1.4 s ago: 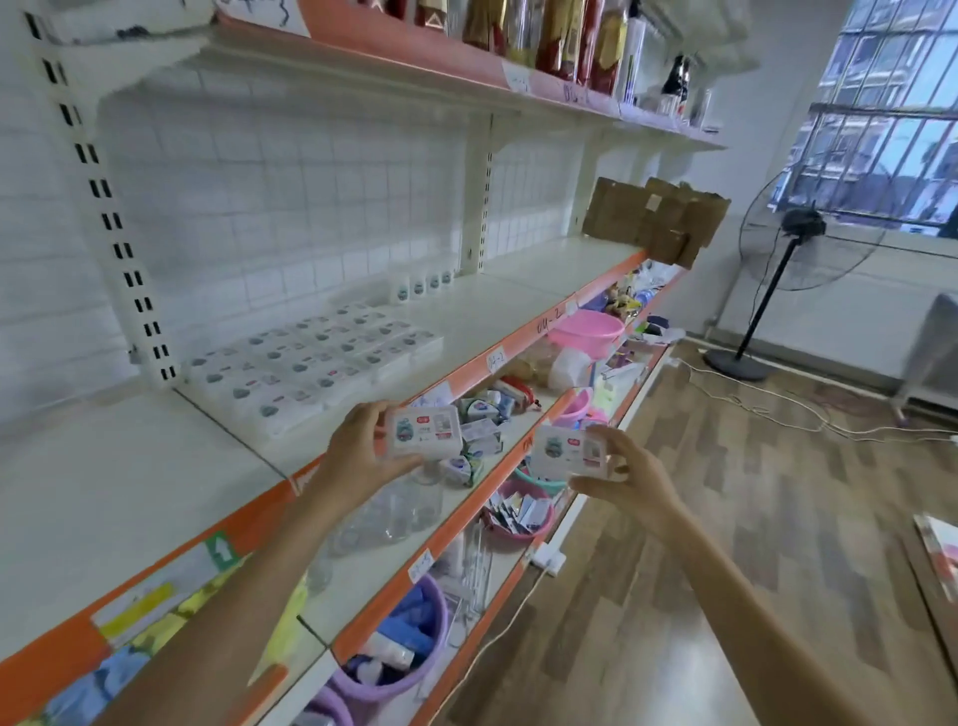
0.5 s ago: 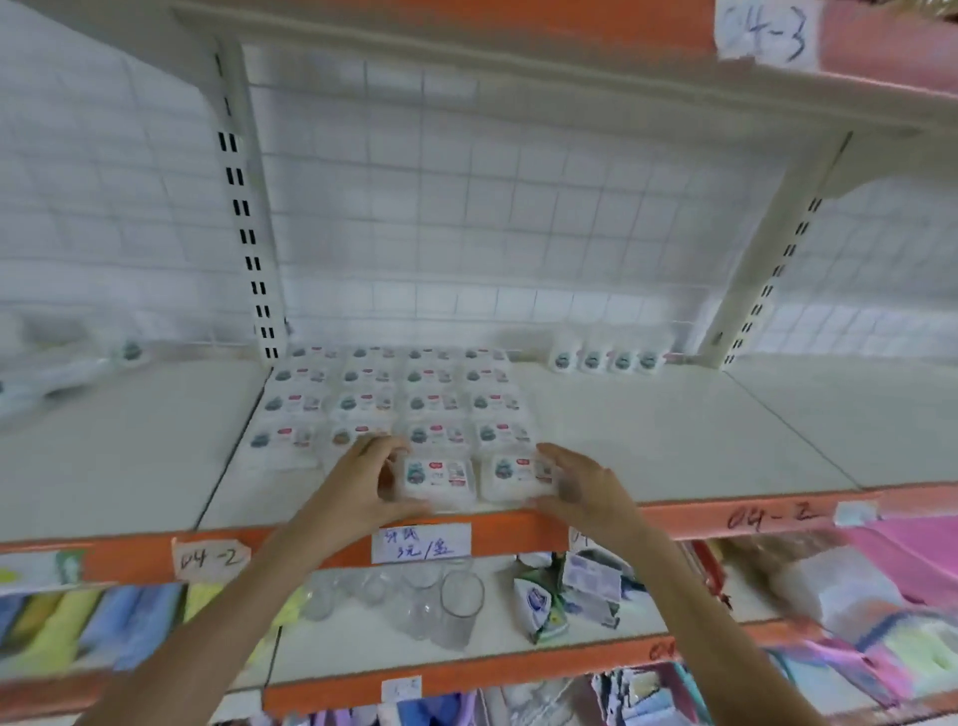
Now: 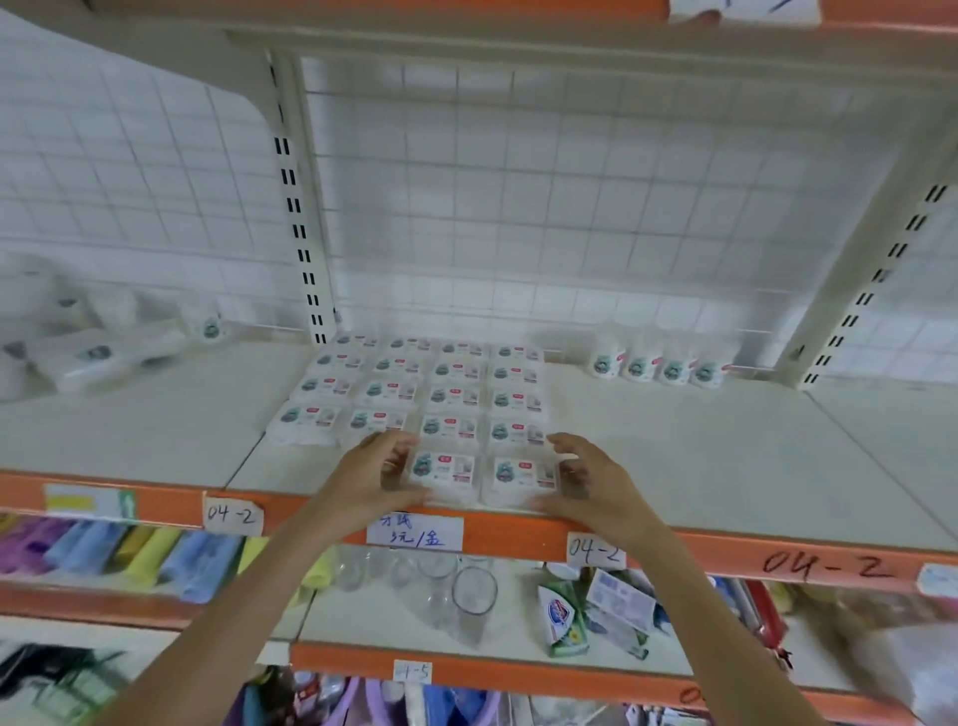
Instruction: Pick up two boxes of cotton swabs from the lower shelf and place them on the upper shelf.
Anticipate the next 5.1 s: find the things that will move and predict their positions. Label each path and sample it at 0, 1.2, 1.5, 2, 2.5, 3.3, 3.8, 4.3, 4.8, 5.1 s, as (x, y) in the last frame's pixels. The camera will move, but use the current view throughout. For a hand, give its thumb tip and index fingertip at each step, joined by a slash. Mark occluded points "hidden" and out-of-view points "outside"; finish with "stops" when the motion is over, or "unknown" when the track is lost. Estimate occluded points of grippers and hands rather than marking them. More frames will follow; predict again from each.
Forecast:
small round cotton swab container: hidden hidden hidden hidden hidden hidden (107, 298) (103, 287) (9, 276) outside
small round cotton swab container: hidden hidden hidden hidden hidden hidden (188, 297) (189, 291) (80, 274) (62, 297)
left hand: (432, 498)/(420, 438) (357, 527)/(346, 487) outside/(284, 692) outside outside outside (107, 297)/(95, 276) (113, 290)/(107, 280) outside/(65, 265) outside/(28, 272)
right hand: (532, 502)/(544, 439) (602, 547)/(605, 503) (621, 678)/(620, 619) outside/(316, 688) outside (98, 320)/(113, 292) (153, 296)/(200, 286) (168, 294)/(201, 276) (93, 236)/(71, 251) (33, 260)/(84, 279)

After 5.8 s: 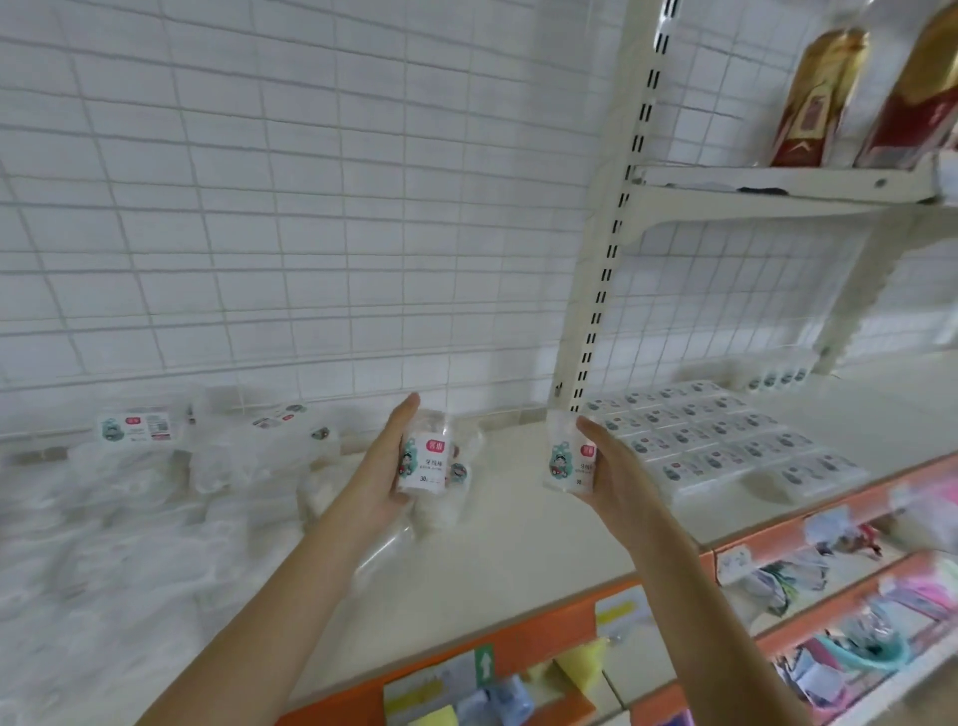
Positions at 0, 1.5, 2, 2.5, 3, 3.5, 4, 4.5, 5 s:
small round cotton swab container: (427, 455) outside (865, 380) (814, 386) stops
small round cotton swab container: (570, 457) outside (922, 391) (835, 382) (828, 378) (821, 378) stops
left hand: (426, 401)/(450, 423) outside (890, 369)/(851, 357) (836, 380)/(802, 371) (822, 377)/(802, 363) (827, 375)/(800, 361) (895, 416)/(861, 418) outside outside
right hand: (571, 428)/(555, 418) outside (936, 378)/(923, 367) (851, 377)/(835, 362) (840, 373)/(833, 358) (835, 373)/(824, 357) (956, 422)/(932, 419) outside outside

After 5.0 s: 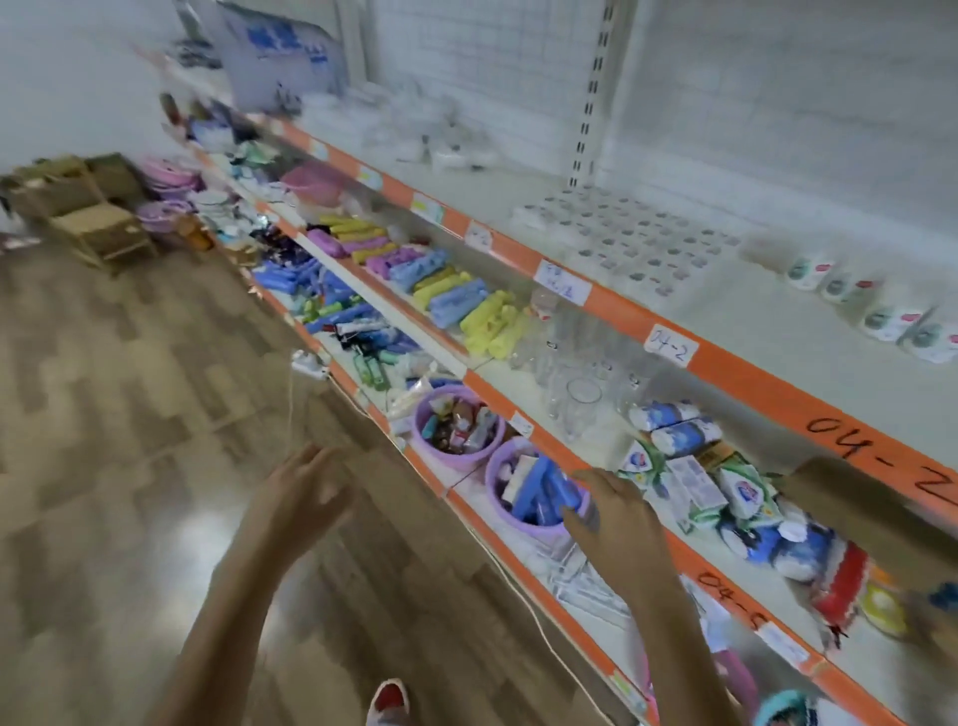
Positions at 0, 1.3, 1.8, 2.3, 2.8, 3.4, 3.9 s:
flat clear cotton swab box: hidden hidden hidden (355, 116) (367, 105) (385, 102) (386, 108)
flat clear cotton swab box: hidden hidden hidden (370, 112) (397, 108) (410, 114) (408, 116)
left hand: (353, 487)/(347, 467) (276, 164)/(277, 149) (316, 114)/(316, 101) (347, 117)/(366, 116) (355, 95)/(370, 109) (381, 82)/(390, 94) (376, 116)/(389, 99)
right hand: (565, 506)/(569, 472) (391, 157)/(398, 140) (374, 111)/(377, 96) (363, 123)/(366, 105) (399, 92)/(399, 95) (395, 119)/(418, 103) (396, 123)/(414, 100)

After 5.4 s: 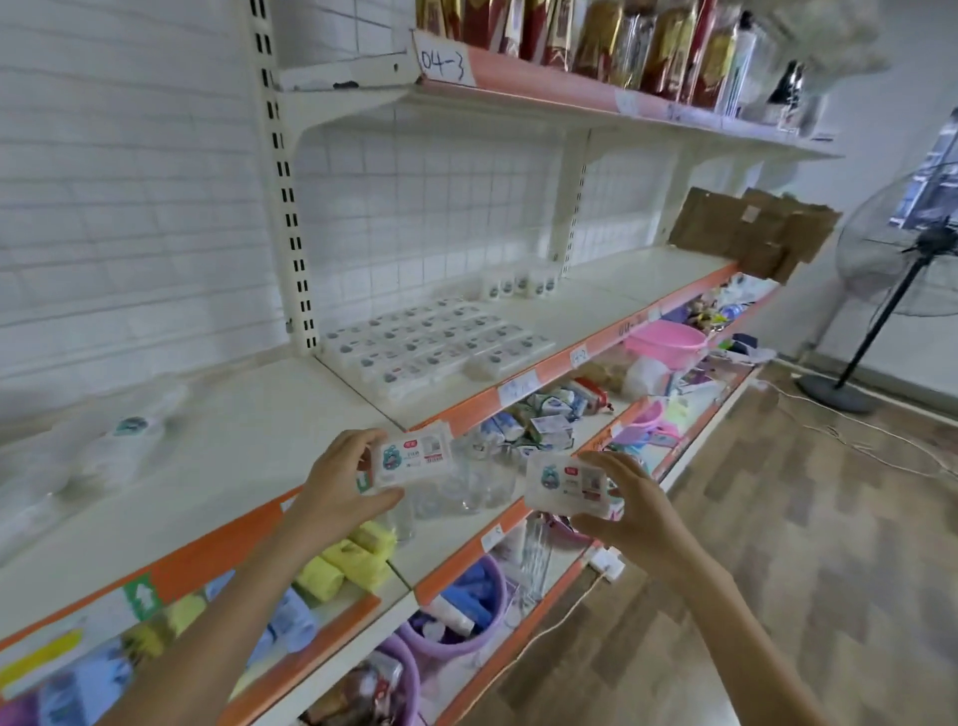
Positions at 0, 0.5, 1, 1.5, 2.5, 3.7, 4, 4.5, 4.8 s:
flat clear cotton swab box: (412, 457) (426, 356) (395, 364) (410, 395) (426, 390) hidden hidden hidden hidden
flat clear cotton swab box: (569, 485) (542, 371) (475, 357) (465, 373) (472, 370) hidden hidden hidden hidden
left hand: (397, 494)/(387, 436) (422, 379)/(406, 336) (396, 388)/(376, 347) (415, 413)/(381, 382) (432, 402)/(407, 386) outside unknown
right hand: (573, 519)/(578, 448) (547, 393)/(546, 347) (486, 376)/(466, 340) (481, 384)/(454, 362) (496, 369)/(471, 371) (143, 624)/(94, 610) outside outside outside

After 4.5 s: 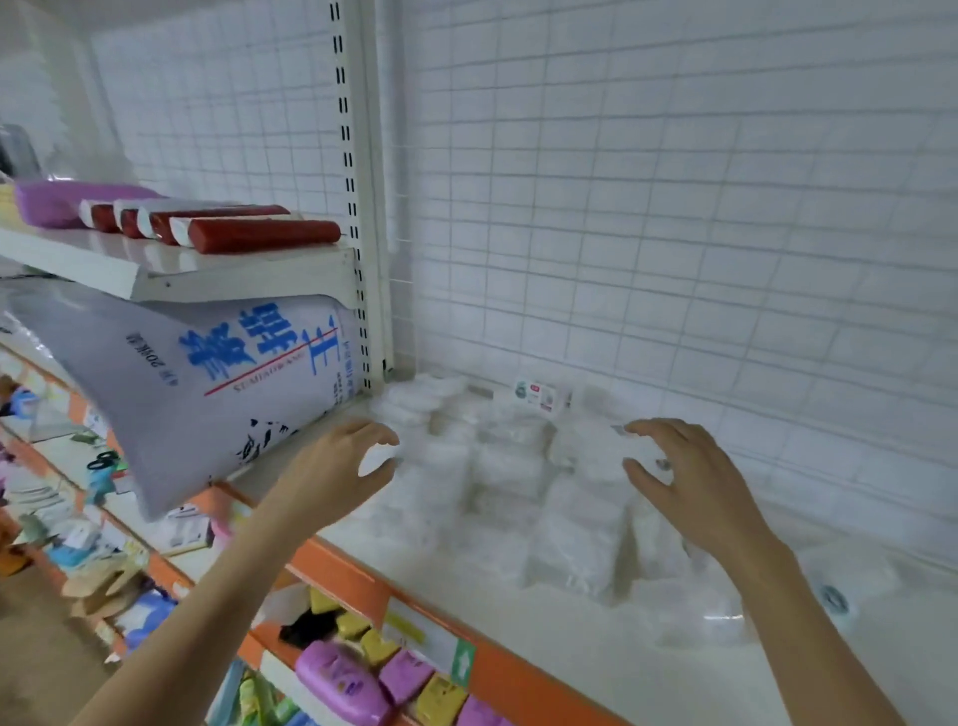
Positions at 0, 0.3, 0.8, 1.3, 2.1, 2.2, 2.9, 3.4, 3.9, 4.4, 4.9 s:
flat clear cotton swab box: (540, 397) (540, 397) (540, 397) (540, 397) (653, 482) (737, 572) outside outside outside outside outside
flat clear cotton swab box: hidden hidden hidden (549, 422) (832, 629) outside hidden hidden hidden outside outside
left hand: (392, 459)/(396, 442) (480, 388)/(485, 372) (524, 438)/(541, 375) (523, 414)/(545, 373) (633, 520)/(648, 440) (714, 617)/(732, 519) unknown
right hand: (627, 464)/(625, 430) (598, 400)/(599, 375) (562, 416)/(559, 365) (550, 425)/(555, 372) (827, 692)/(869, 585) outside unknown

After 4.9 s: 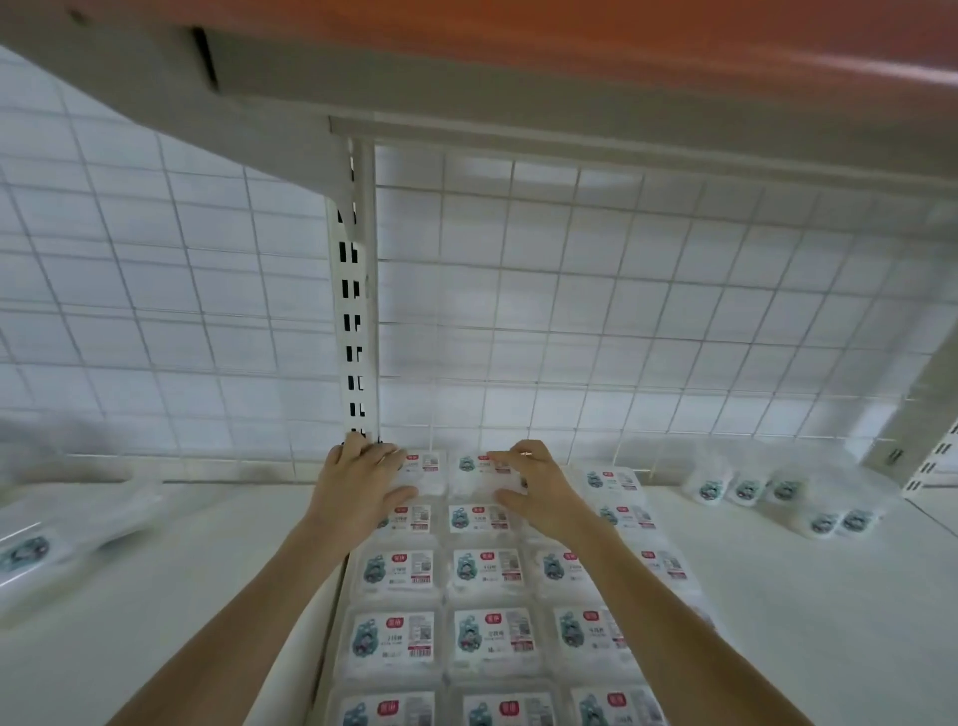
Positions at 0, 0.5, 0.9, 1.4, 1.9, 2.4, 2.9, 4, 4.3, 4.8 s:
left hand: (406, 516)/(389, 476) (405, 516)/(386, 482) (413, 488)/(404, 440) (330, 523)/(337, 475) outside/(19, 567) outside unknown
right hand: (495, 491)/(489, 452) (489, 490)/(489, 445) (487, 498)/(502, 448) (417, 535)/(440, 477) (168, 601)/(199, 527) outside unknown

